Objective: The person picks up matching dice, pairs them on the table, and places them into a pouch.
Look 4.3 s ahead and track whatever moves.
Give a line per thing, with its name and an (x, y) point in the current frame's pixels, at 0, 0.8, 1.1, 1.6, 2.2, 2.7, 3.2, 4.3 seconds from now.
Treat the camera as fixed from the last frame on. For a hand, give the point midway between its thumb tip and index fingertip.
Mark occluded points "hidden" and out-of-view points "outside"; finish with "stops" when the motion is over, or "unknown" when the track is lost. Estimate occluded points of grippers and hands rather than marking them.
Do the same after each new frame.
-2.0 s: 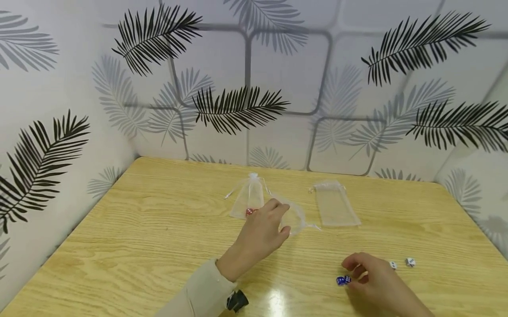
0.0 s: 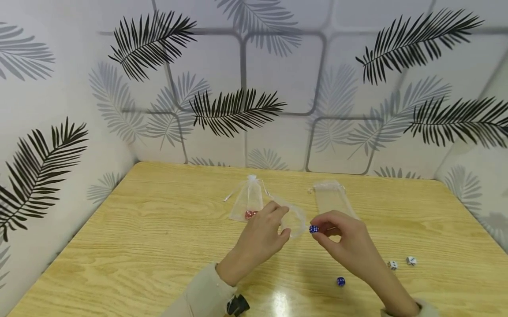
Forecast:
blue die: (314, 229) (298, 225) (296, 223) (292, 219) stops
blue die: (341, 282) (341, 282) (341, 282) (341, 282) (341, 282) (341, 282) (340, 281) (334, 263)
right hand: (308, 224) (295, 220) (295, 221) (301, 220) (327, 242) (332, 261) (333, 269) (326, 256)

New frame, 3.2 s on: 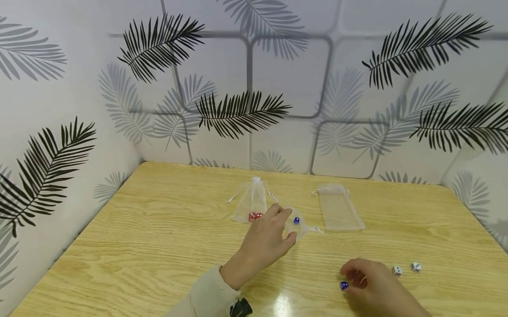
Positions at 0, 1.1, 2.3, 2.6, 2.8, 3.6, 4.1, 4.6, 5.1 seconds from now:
blue die: (344, 285) (338, 267) (300, 227) (295, 226) (295, 226) (295, 226) hidden hidden hidden
sheer white drawstring pouch: (296, 223) (296, 224) (295, 227) (295, 228) (296, 228) (298, 227) (299, 226) (302, 225) (305, 232)
right hand: (337, 273) (330, 259) (296, 224) (297, 224) (297, 224) (305, 226) (309, 225) (313, 220) (323, 216)

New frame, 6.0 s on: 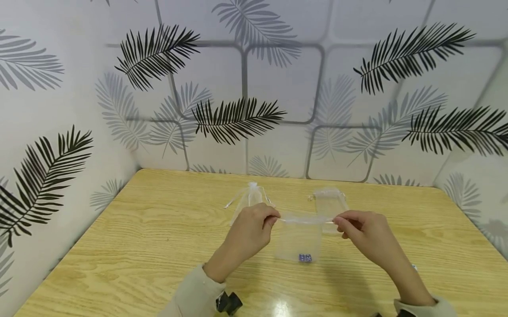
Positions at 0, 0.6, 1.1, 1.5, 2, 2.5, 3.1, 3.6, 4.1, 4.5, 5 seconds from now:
sheer white drawstring pouch: (300, 239) (301, 237) (299, 237) (295, 234) (296, 233) (297, 218) (292, 212) stops
left hand: (278, 215) (269, 221) (254, 217) (250, 213) (253, 213) (256, 201) (259, 194) (266, 200) (264, 205) stops
right hand: (328, 216) (334, 217) (343, 215) (345, 213) (345, 207) (338, 192) (322, 189) (312, 199) (313, 200) (320, 202) (328, 206)

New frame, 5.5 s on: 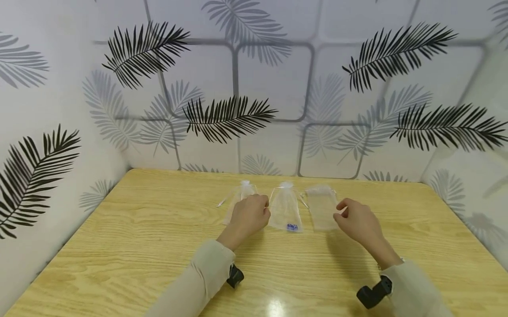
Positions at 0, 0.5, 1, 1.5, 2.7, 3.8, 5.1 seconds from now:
left hand: (266, 206) (282, 208) (303, 212) (310, 210) (318, 225) (318, 230) (326, 231)
right hand: (330, 209) (348, 216) (363, 226) (377, 235) (376, 239) (371, 253) (367, 267)

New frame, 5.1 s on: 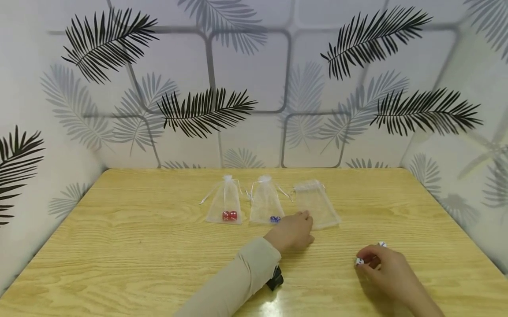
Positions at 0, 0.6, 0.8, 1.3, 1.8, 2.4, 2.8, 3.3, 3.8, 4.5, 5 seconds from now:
white die: (360, 262) (333, 274) (328, 275) stops
white die: (382, 245) (382, 245) (382, 245) (382, 245) (382, 245) (382, 245) (382, 245) (381, 245) (375, 246) (348, 257) (338, 264)
right hand: (350, 255) (326, 266) (321, 267) (320, 269) (331, 262) (361, 245) (371, 237) (370, 238) (364, 241) (340, 252) (331, 258)

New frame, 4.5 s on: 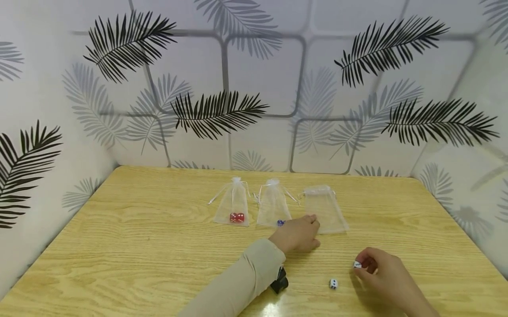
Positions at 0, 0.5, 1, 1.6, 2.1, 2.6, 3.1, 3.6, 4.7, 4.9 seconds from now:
sheer white drawstring pouch: (325, 210) (325, 210) (325, 210) (325, 210) (324, 210) (322, 211) (319, 212) (326, 211) (297, 213) (295, 217)
white die: (357, 264) (347, 271) (344, 274) (341, 277) stops
right hand: (348, 260) (338, 265) (336, 268) (333, 270) (333, 271) (333, 272) (331, 273) (330, 274) (324, 253) (316, 241)

